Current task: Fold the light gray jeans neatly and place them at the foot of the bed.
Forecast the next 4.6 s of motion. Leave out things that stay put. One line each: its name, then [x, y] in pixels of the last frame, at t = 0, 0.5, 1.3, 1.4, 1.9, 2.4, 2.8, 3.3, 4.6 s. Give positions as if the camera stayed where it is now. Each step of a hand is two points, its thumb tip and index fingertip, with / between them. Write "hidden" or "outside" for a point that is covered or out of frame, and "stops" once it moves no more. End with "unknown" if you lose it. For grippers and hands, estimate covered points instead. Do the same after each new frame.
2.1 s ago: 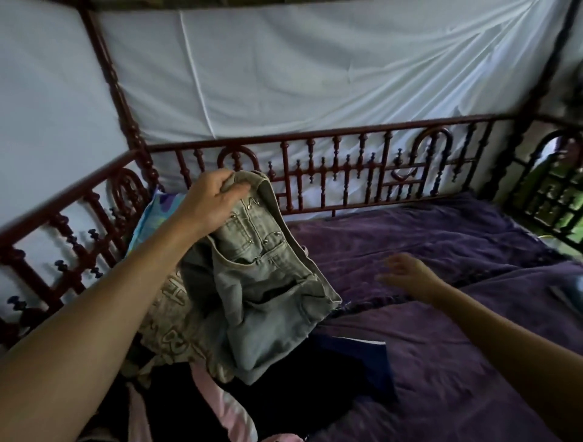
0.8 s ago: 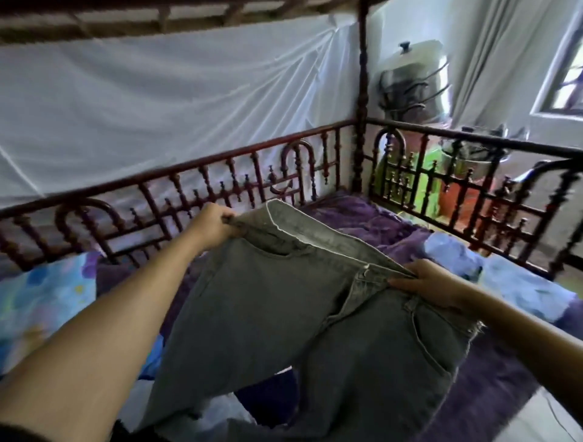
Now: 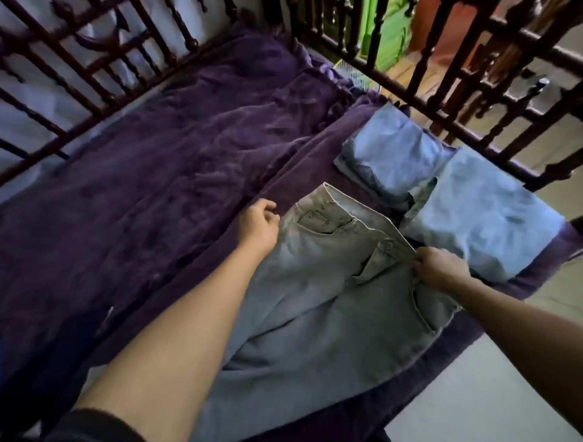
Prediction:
light gray jeans: [310, 328] [267, 340] [235, 342] [232, 347] [192, 364] [186, 373] [224, 357] [265, 353] [271, 347]
left hand: [275, 218]/[275, 210] [188, 379]/[183, 373] [123, 407]/[108, 387] [131, 423]/[115, 389] [80, 426]/[91, 413] [33, 423]/[31, 419] outside outside [294, 414]/[297, 410]
right hand: [411, 260]/[417, 265] [279, 256]/[270, 244] [191, 299]/[171, 280] [177, 316]/[156, 299] [138, 290]/[143, 285] [143, 317]/[141, 308] outside/[202, 423] outside [430, 279]/[429, 271]

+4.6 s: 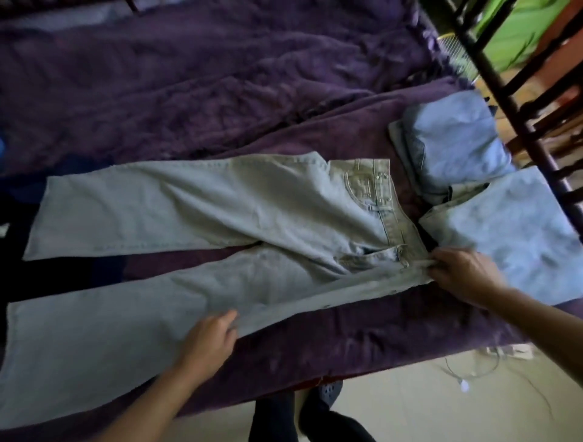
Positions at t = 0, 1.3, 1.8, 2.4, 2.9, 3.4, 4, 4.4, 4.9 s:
light gray jeans: [241, 255] [241, 201] [216, 208] [161, 198] [186, 191] [203, 184] [272, 198] [283, 194] [264, 187]
left hand: [234, 324]/[237, 323] [200, 198]/[196, 186] [107, 276]/[92, 265] [5, 194]/[2, 195] [67, 213]/[49, 204] [81, 163]/[88, 146] [228, 235]/[221, 221] [243, 231]/[243, 223] [227, 219]/[232, 201]
right hand: [431, 272]/[433, 264] [333, 165]/[334, 144] [207, 190]/[202, 175] [185, 163]/[195, 160] [152, 218]/[155, 197] [178, 210]/[185, 194] [282, 210]/[281, 206] [385, 184]/[416, 190] [322, 138]/[333, 132]

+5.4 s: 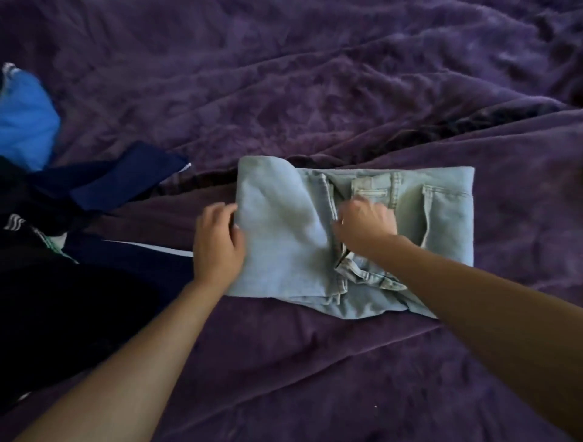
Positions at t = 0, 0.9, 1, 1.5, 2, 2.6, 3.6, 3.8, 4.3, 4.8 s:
light gray jeans: [342, 237] [347, 238] [348, 237] [353, 240] [273, 226] [272, 240] [263, 309] [307, 386] hidden hidden
left hand: [234, 225]/[234, 205] [286, 259]/[281, 227] [294, 258]/[289, 229] [368, 316]/[360, 287] [200, 284]/[208, 272] [257, 281]/[248, 248] [229, 294]/[245, 241] [267, 360]/[260, 314] unknown
right hand: [337, 219]/[342, 218] [333, 250]/[337, 220] [335, 243]/[339, 220] [447, 237]/[452, 243] [222, 217]/[236, 220] [273, 194]/[287, 171] [329, 325]/[341, 271] [381, 411]/[399, 348] unknown

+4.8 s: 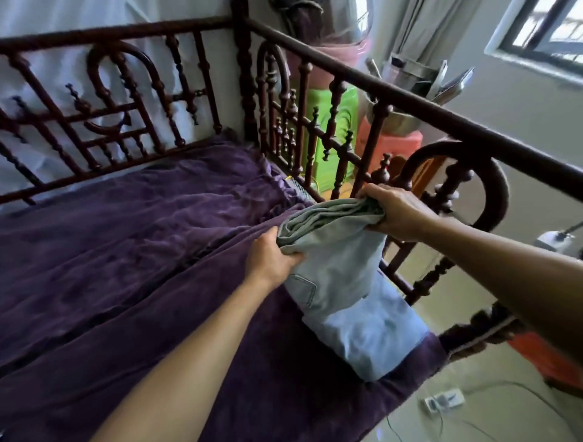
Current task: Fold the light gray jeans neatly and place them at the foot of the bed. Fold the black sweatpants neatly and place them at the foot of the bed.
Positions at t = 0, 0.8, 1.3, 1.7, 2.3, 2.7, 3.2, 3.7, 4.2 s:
light gray jeans: [332, 255] [307, 239] stops
left hand: [307, 255]/[294, 237] [303, 253]/[296, 237] [296, 289]/[290, 286] [217, 432]/[209, 430] unknown
right hand: [363, 229]/[358, 199] [322, 239]/[325, 225] [332, 268]/[330, 263] [265, 328]/[260, 322] outside outside outside outside unknown

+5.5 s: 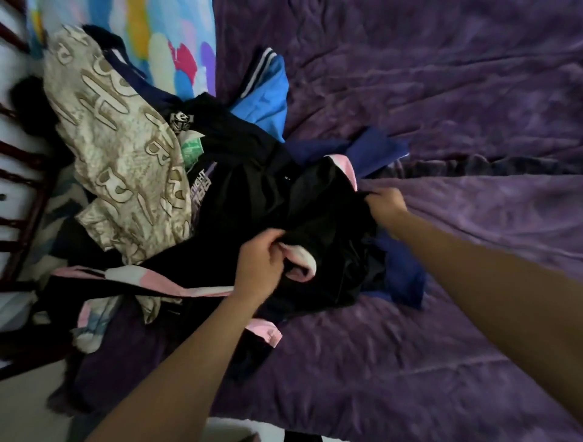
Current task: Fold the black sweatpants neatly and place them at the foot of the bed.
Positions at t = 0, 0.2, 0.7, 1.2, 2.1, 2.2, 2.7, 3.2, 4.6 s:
black sweatpants with pink stripes: [264, 264] [258, 257] [260, 276] [249, 309] hidden hidden hidden outside outside
left hand: [273, 248]/[283, 231] [189, 222]/[200, 208] [252, 279]/[256, 257] [113, 317]/[143, 277] unknown
right hand: [363, 202]/[356, 198] [324, 188]/[327, 197] [334, 273]/[330, 245] outside/[531, 195] unknown

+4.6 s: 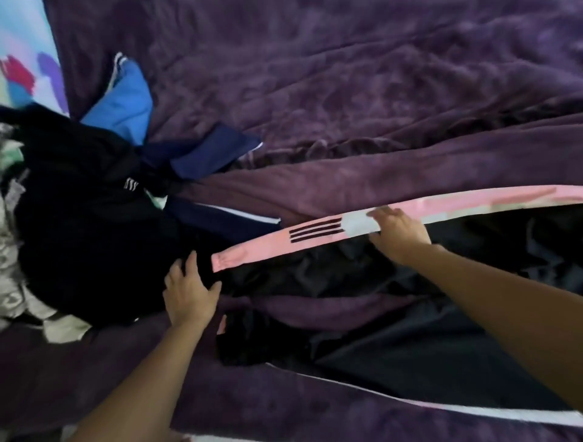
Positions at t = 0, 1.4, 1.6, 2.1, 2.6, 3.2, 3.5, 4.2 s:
black sweatpants with pink stripes: [437, 301] [461, 302] [480, 308] [491, 308] [502, 314] [449, 241] [436, 241] [379, 243]
left hand: [219, 285]/[192, 255] [274, 338]/[277, 323] [381, 398]/[385, 380] [434, 388]/[440, 370] [405, 345]/[412, 342] [390, 188]/[383, 188] [375, 219]/[367, 204] [234, 302]/[239, 296]
right hand: [372, 231]/[369, 210] [439, 392]/[447, 346] [483, 400]/[475, 387] outside outside outside outside [351, 249]/[338, 226]

